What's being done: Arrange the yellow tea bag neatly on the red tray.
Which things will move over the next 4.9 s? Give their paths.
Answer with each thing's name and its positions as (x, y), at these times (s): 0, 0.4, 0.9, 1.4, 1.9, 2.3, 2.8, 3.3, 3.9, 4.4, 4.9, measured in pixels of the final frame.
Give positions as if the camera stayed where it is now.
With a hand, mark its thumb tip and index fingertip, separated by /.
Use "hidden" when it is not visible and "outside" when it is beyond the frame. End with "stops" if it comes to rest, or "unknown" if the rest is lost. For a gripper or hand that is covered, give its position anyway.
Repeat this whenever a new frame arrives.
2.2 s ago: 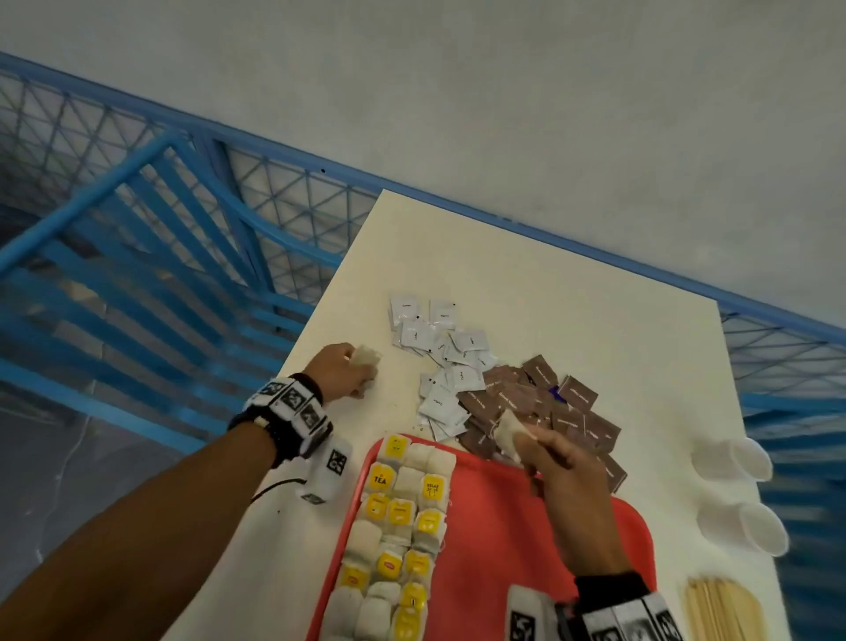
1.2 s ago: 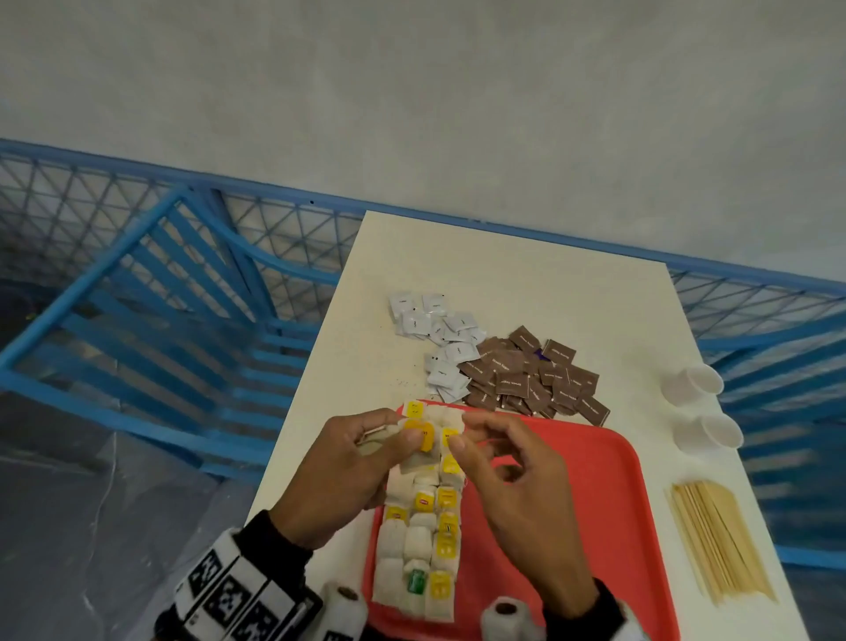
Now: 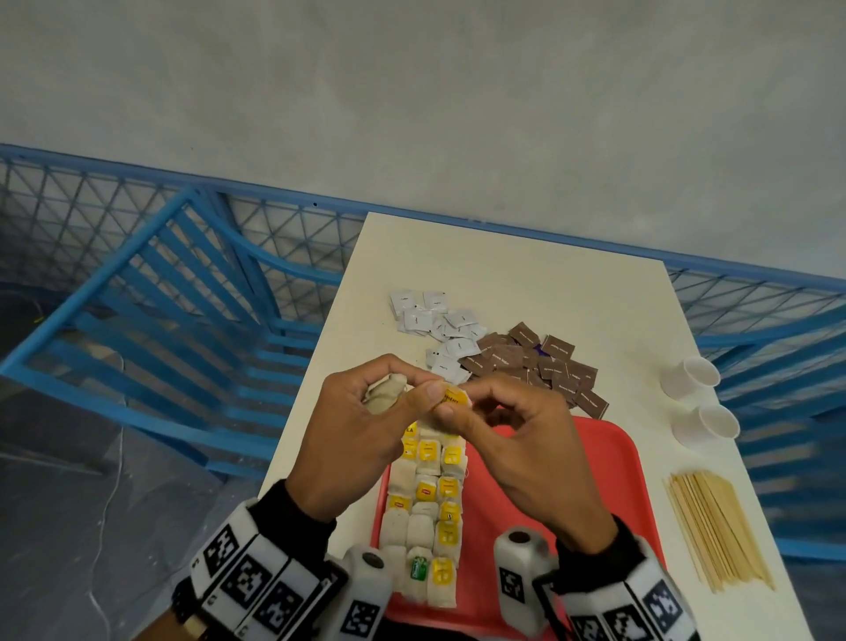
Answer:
tea bag with yellow tag: (448, 406) (441, 406) (435, 473) (426, 478) hidden hidden hidden (420, 478) stops
tea bag with yellow tag: hidden hidden hidden hidden (375, 468) (431, 433) (444, 450) (433, 434) (453, 487) (448, 488) (444, 487)
tea bag with yellow tag: (385, 394) (379, 400) (312, 452) (306, 481) (339, 464) (365, 452) (372, 438) (380, 420) (337, 457) (368, 490) (373, 487)
left hand: (434, 382)/(437, 389) (428, 391)/(427, 404) (353, 435)/(354, 452) (299, 420)/(345, 454) (402, 434)/(411, 430) (383, 436)/(383, 422) (455, 480)/(448, 447) (426, 418)/(425, 428) (375, 437)/(385, 455) (381, 440)/(396, 449) (374, 403)/(447, 438)
right hand: (441, 413)/(441, 405) (437, 414)/(450, 396) (431, 481)/(454, 488) (420, 488)/(444, 474) (371, 492)/(383, 469) (432, 454)/(435, 447) (455, 439)/(444, 441) (450, 434)/(443, 438) (451, 497)/(460, 498) (455, 475)/(481, 479) (395, 494)/(391, 460)

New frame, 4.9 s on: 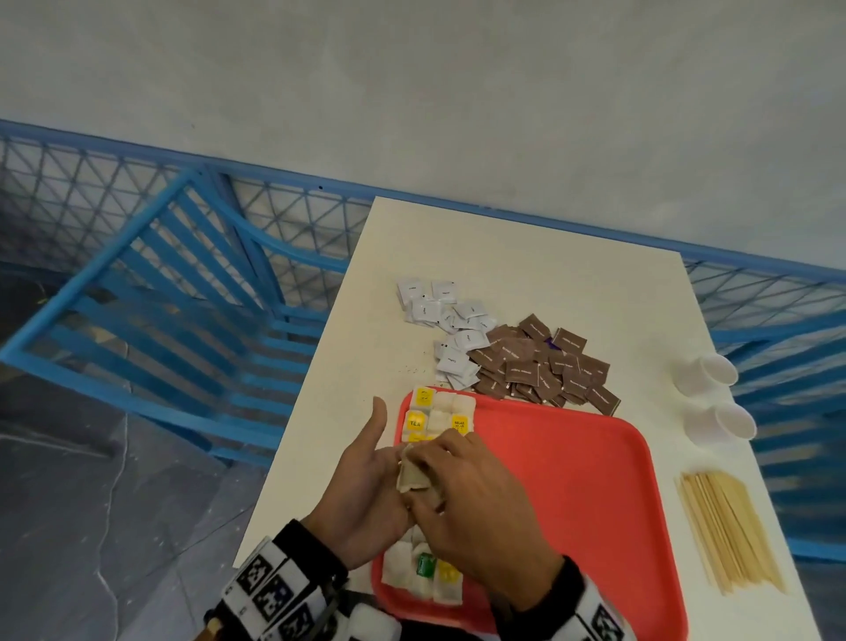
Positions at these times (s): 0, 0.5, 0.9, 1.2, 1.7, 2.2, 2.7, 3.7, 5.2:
tea bag with yellow tag: (414, 474) (437, 439) (423, 449) (424, 450) (420, 430) (411, 483) (399, 482) hidden (405, 497)
tea bag with yellow tag: (383, 487) (389, 485) (377, 443) (369, 447) (371, 433) (306, 498) (290, 500) (408, 473) (440, 464)
left hand: (384, 400)/(459, 436) (402, 410)/(427, 441) (424, 435)/(419, 449) (414, 436)/(414, 412) (419, 421)/(419, 421) (345, 485)/(345, 494) (328, 481)/(327, 496) (408, 421)/(430, 454) (438, 418)/(438, 387)
right hand: (406, 495)/(401, 459) (452, 437)/(445, 443) (440, 458)/(437, 442) (441, 450)/(435, 433) (430, 428)/(436, 426) (438, 467)/(421, 478) (410, 479)/(411, 477) (414, 471)/(419, 487) (444, 458)/(444, 464)

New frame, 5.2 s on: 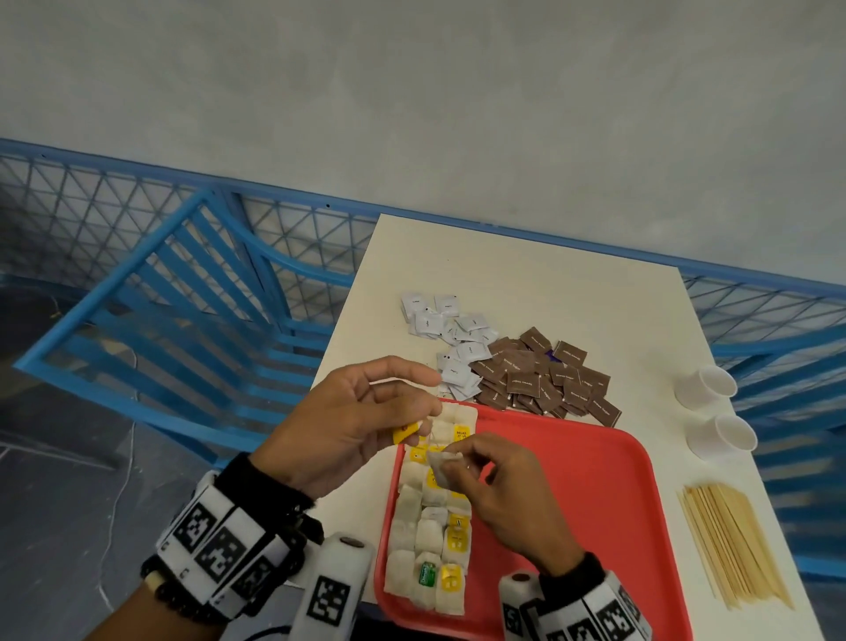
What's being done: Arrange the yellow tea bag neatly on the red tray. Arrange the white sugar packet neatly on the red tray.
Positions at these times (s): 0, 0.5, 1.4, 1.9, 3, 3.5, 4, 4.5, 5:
tea bag with yellow tag: (440, 465) (445, 454) (441, 452) (447, 481) (422, 517) (431, 510) stops
bunch of white sugar packets: (459, 370) (459, 370) (459, 370) (459, 370) (459, 370) (459, 370) (459, 354) (461, 352) (499, 363)
left hand: (438, 419)/(438, 390) (419, 413)/(419, 378) (444, 432)/(437, 436) (427, 466)/(421, 465) (398, 574)/(396, 565) (391, 477)/(385, 489) (397, 459)/(390, 475) (389, 446)/(385, 459) (425, 392)/(425, 403)
right hand: (444, 462)/(444, 468) (450, 456)/(459, 460) (451, 447)/(442, 446) (452, 478)/(451, 485) (424, 517)/(421, 531) (466, 444)/(458, 454) (435, 380)/(443, 363) (448, 370)/(443, 358) (507, 355)/(508, 336)

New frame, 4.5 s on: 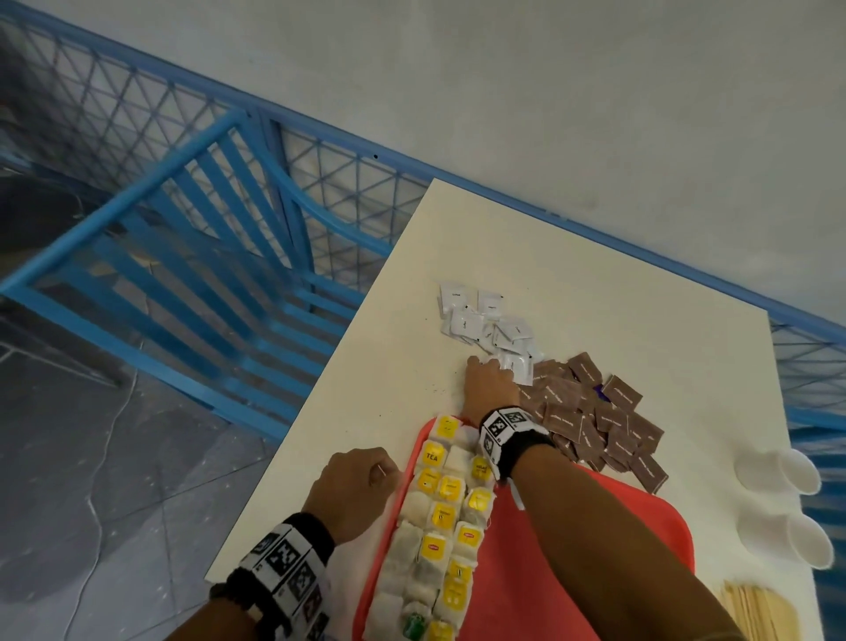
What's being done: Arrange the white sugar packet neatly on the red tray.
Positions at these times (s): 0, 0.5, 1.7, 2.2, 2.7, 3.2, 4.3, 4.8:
bunch of white sugar packets: (500, 370) (549, 403) (469, 449) (444, 451) (403, 452) (362, 463) (510, 608) (372, 573)
left hand: (398, 472)/(391, 487) (455, 427)/(451, 440) (458, 461)/(460, 443) (452, 448)/(450, 439) (425, 425)/(416, 441) (383, 449)/(381, 464) (525, 573)/(508, 575) (376, 533)/(382, 516)
right hand: (479, 387)/(476, 370) (558, 392)/(562, 368) (501, 424)/(505, 410) (479, 438)/(482, 430) (496, 381)/(496, 385) (497, 332)/(529, 325) (478, 601)/(516, 569) outside

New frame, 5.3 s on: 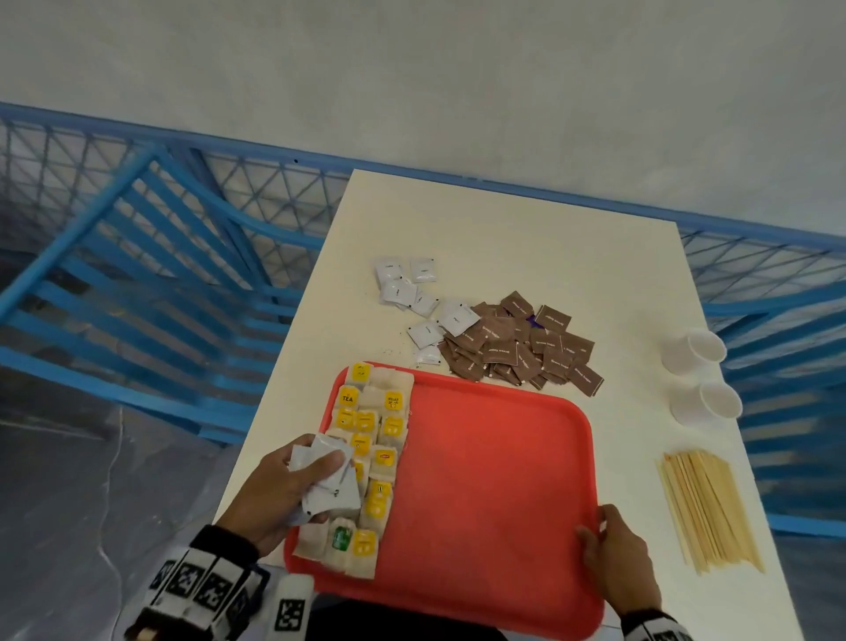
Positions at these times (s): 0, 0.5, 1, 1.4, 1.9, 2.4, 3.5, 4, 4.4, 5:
bunch of white sugar packets: (326, 477) (366, 468) (425, 497) (411, 514) (387, 511) (376, 506) (336, 499) (364, 471) (386, 472) (382, 475)
white sugar packet: hidden hidden (444, 463) (449, 472) (422, 472) (440, 424) (431, 396) stops
left hand: (338, 454)/(346, 448) (381, 449)/(386, 442) (457, 484)/(439, 457) (437, 484)/(422, 477) (410, 479)/(397, 485) (402, 474)/(383, 487) (351, 470)/(343, 480) (381, 440)/(371, 450) (427, 471)/(409, 451) (419, 469)/(404, 457)
right hand: (583, 530)/(592, 526) (587, 517)/(605, 514) (459, 455)/(463, 471) (464, 462)/(469, 478) (438, 452)/(438, 473) (443, 423)/(452, 444) (432, 399)/(448, 400) (391, 436)/(405, 455) (438, 457)/(444, 467) (450, 443)/(452, 459)

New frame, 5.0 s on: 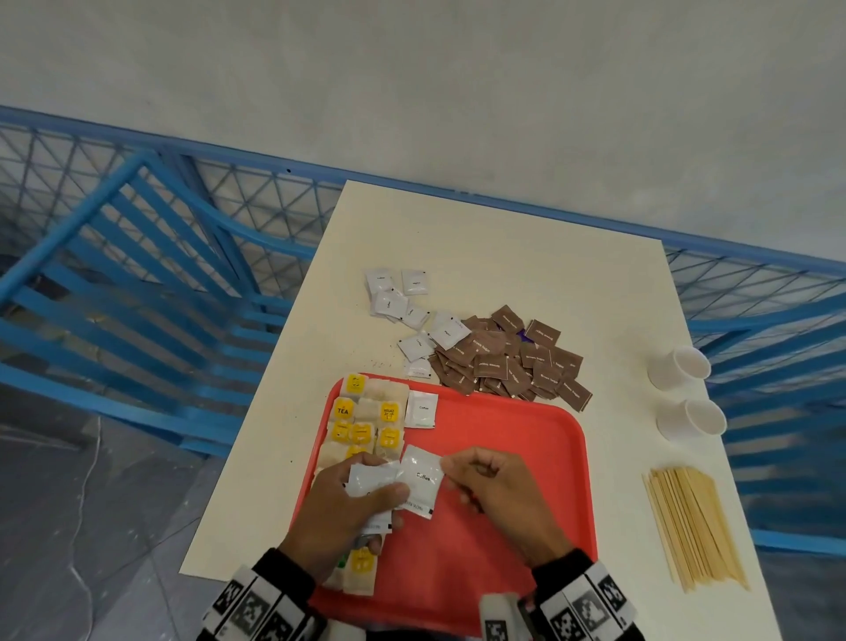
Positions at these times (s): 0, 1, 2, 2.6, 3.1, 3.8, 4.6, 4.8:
bunch of white sugar packets: (371, 493) (320, 511) (387, 498) (397, 537) (330, 543) (319, 535) (326, 529) (328, 527)
white sugar packet: (419, 480) (450, 420) stops
white sugar packet: hidden hidden (407, 487) (417, 502) (428, 452) (415, 451) stops
left hand: (409, 488)/(393, 474) (356, 503)/(343, 497) (389, 435)/(420, 487) (429, 498)/(433, 510) (358, 506)/(344, 543) (343, 494)/(320, 539) (348, 492)/(326, 525) (351, 491)/(332, 524)
right hand: (441, 460)/(442, 477) (453, 418)/(471, 413) (408, 480)/(417, 474) (424, 486)/(427, 486) (429, 457)/(446, 461) (425, 458)/(440, 453) stops

